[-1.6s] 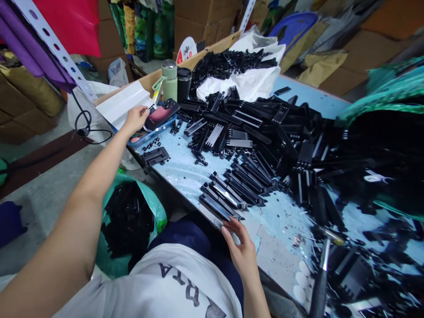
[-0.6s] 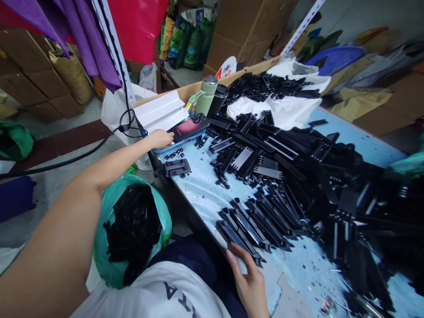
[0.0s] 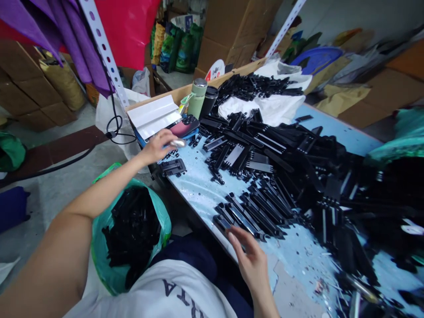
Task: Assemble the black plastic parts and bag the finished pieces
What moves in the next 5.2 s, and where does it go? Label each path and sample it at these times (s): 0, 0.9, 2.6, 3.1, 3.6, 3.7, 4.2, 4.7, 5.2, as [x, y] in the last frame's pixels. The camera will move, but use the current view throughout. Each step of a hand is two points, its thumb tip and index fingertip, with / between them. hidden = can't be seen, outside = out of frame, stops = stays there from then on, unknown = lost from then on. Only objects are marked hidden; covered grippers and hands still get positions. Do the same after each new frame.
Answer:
small earbud case: [177, 143] [223, 204] [179, 156] [160, 139] hidden hidden hidden hidden hidden
left hand: [176, 149]/[177, 141] [224, 216]/[218, 203] [183, 160]/[172, 151] [164, 142]/[160, 137] [209, 172]/[208, 166] [221, 182]/[222, 177] [239, 210]/[235, 194] [251, 199]/[248, 192] [274, 193]/[267, 184]
right hand: [230, 235]/[229, 226] [246, 209]/[239, 210] unknown

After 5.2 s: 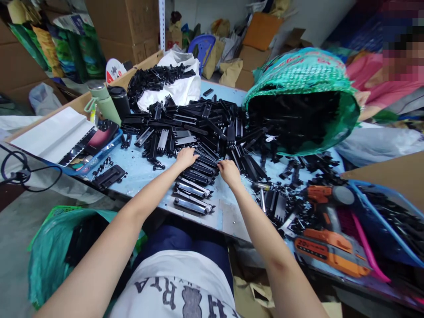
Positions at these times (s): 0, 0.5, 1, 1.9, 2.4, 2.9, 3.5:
black smartphone: [101, 138] [101, 138] [106, 132] [77, 123] [96, 143] [101, 150] [101, 153]
left hand: [198, 158]/[193, 154] [199, 157]/[195, 157] [112, 139]/[93, 131] [57, 121]/[92, 125] [64, 144]/[116, 138] [70, 150]/[121, 144] [73, 154]/[119, 148]
right hand: [218, 165]/[218, 165] [214, 168]/[216, 166] [223, 188]/[223, 177] [220, 192]/[220, 183] [216, 195]/[215, 185] [213, 197]/[212, 188] [211, 197]/[209, 190]

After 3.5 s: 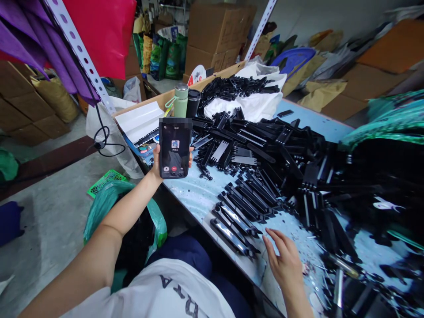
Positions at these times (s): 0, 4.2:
black smartphone: [175, 148] [195, 229]
left hand: [156, 141]/[189, 147] [203, 196]/[229, 214]
right hand: [264, 240]/[263, 230] [217, 219]/[219, 224]

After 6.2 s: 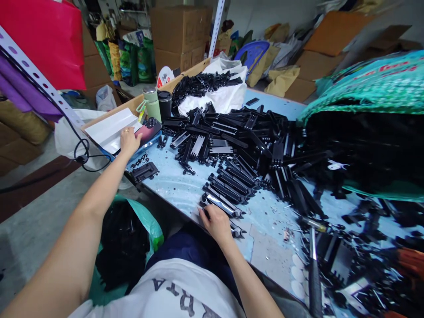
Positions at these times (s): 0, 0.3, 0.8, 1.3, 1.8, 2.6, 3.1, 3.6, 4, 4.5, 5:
folded white paper: [111, 129] [118, 128] [129, 123] [145, 136] [141, 138] stops
bunch of long black plastic parts: [229, 191] [229, 191] [229, 191] [229, 191] [229, 191] [229, 191] [229, 191] [229, 191] [229, 200] [229, 201] [230, 206]
left hand: [141, 134]/[134, 128] [120, 124]/[113, 117] [122, 125]/[119, 120] [155, 148]/[152, 141] [216, 184]/[213, 181] [234, 170]/[228, 167] [234, 167]/[231, 167] [207, 213]/[201, 211] [209, 210]/[201, 209] [208, 210]/[202, 210] [210, 219]/[202, 222]
right hand: [200, 209]/[204, 213] [200, 209]/[204, 214] [200, 209]/[204, 214] [202, 212]/[204, 209] [245, 204]/[246, 197] [253, 185]/[257, 185] [254, 187]/[256, 184] [235, 241]/[239, 235] [234, 241]/[235, 236] [230, 238]/[236, 235] [238, 236]/[242, 244]

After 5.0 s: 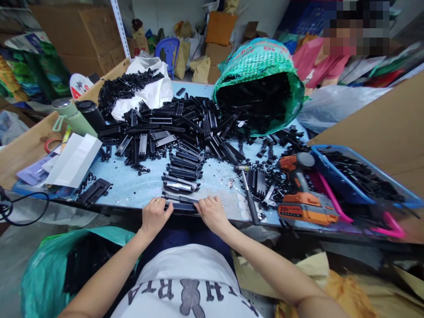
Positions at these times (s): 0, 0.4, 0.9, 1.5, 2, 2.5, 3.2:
bunch of long black plastic parts: [182, 184] [182, 184] [182, 183] [185, 178] [182, 173] [183, 172] [181, 182]
left hand: [169, 202]/[165, 209] [170, 200]/[166, 205] [171, 202]/[169, 205] [179, 195]/[177, 193] [176, 201]/[175, 198] [179, 200]/[181, 202] [179, 178]/[176, 178]
right hand: [195, 203]/[201, 208] [195, 204]/[201, 206] [195, 203]/[200, 207] [204, 182]/[208, 190] [189, 158]/[188, 153] [191, 159]/[187, 146] [179, 174]/[180, 169]

